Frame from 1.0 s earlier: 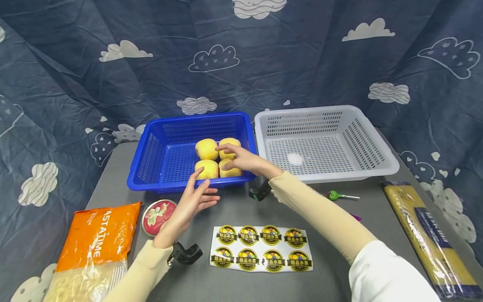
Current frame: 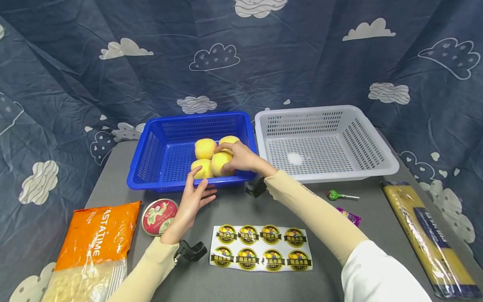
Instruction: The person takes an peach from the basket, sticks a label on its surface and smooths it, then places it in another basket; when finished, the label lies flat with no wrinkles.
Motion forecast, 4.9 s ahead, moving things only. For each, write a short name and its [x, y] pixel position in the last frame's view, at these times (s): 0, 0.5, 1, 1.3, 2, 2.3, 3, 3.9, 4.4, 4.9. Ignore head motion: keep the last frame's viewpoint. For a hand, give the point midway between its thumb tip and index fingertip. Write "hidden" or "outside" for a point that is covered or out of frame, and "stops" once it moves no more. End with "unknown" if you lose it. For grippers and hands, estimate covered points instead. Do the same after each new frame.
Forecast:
yellow peach: [223, 164] [237, 161] [261, 198] [257, 210] stops
round black and gold label: [294, 237] [294, 237] [294, 237] [294, 237] [294, 237] [294, 237] [293, 239] [266, 208] [258, 206] [259, 204]
left hand: [211, 173] [211, 173] [211, 173] [211, 173] [215, 174] [250, 212] [277, 257] [271, 229] [260, 206] [265, 203]
right hand: [226, 161] [241, 155] [263, 197] [261, 208] [267, 206] [281, 207] [296, 234] [273, 200] [265, 201] [266, 201]

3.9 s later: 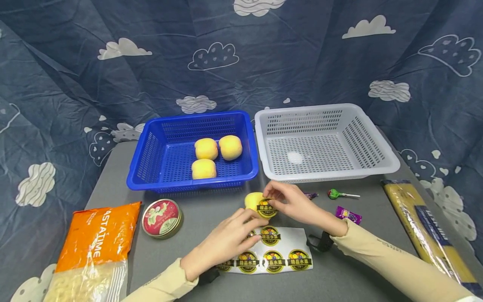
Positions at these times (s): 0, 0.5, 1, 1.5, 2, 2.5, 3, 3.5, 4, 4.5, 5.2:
round black and gold label: [266, 208] [259, 206] [259, 203] [258, 205] stops
left hand: [271, 229] [260, 206] [265, 202] [264, 204] [262, 201] [263, 200] [265, 205] [260, 202] [261, 201] [266, 207] [270, 205]
right hand: [273, 200] [266, 200] [267, 200] [267, 199] [268, 196] [268, 199] [269, 204] [270, 202] [269, 197] [269, 200] [288, 191]

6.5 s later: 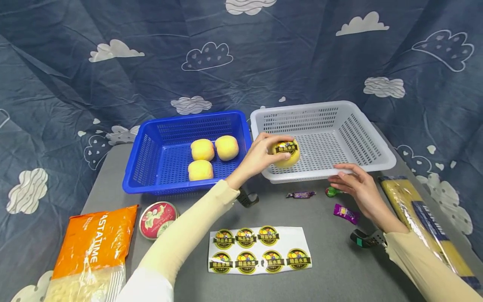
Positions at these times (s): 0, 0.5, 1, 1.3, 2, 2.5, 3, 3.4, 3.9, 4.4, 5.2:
yellow peach: [285, 153] [289, 155] [288, 164] stops
yellow peach: [200, 171] [200, 171] [200, 171] [200, 171] [200, 171] [200, 171] [200, 171] [200, 171] [198, 171] [199, 170] [220, 151]
round black and gold label: [285, 148] [292, 149] [292, 158] [291, 160] stops
left hand: [298, 148] [302, 149] [300, 159] [299, 157] [250, 149] [214, 180] [198, 177] stops
right hand: [342, 170] [343, 170] [344, 169] [343, 170] [337, 167] [288, 146] [223, 149] [207, 158] [203, 167] [204, 168] [228, 143]

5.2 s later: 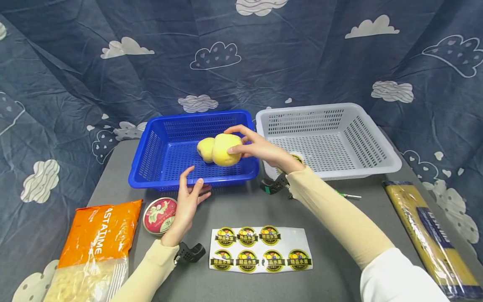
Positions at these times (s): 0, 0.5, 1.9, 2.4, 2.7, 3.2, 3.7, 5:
yellow peach: [226, 149] [257, 180] [258, 206] stops
round black and gold label: [269, 236] [269, 236] [269, 236] [269, 236] [269, 235] [271, 221] [260, 205] [262, 203]
left hand: [204, 174] [205, 173] [232, 188] [263, 251] [264, 252] [264, 250] [259, 209] [263, 201]
right hand: [234, 142] [266, 171] [278, 201] [280, 227] [281, 228] [283, 213] [271, 196] [270, 201]

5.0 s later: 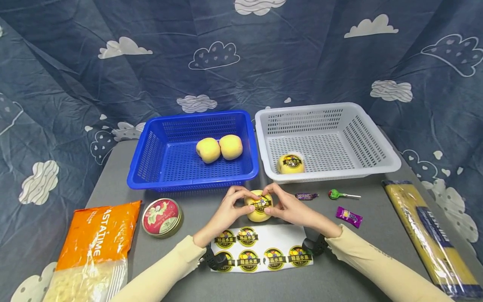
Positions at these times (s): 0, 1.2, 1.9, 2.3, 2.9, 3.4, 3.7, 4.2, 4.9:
right hand: [270, 201] [271, 197] [271, 200] [269, 202] [274, 198] [272, 195] [273, 195] [271, 202] [287, 199]

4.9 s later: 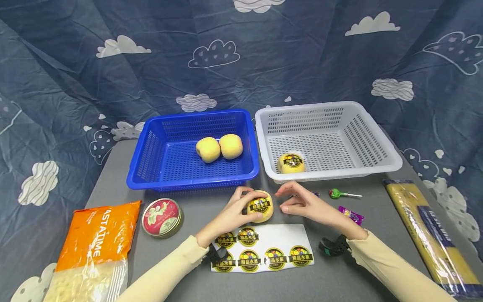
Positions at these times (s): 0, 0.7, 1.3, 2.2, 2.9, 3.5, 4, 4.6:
yellow peach: [260, 207] [296, 167] [315, 153] [318, 162] stops
round black and gold label: [260, 205] [296, 163] [318, 149] [320, 160] stops
left hand: [271, 204] [307, 164] [329, 150] [327, 153] [259, 146] [218, 177] [212, 172] [212, 173]
right hand: [288, 199] [358, 171] [365, 170] [365, 171] [359, 164] [283, 127] [234, 120] [226, 136]

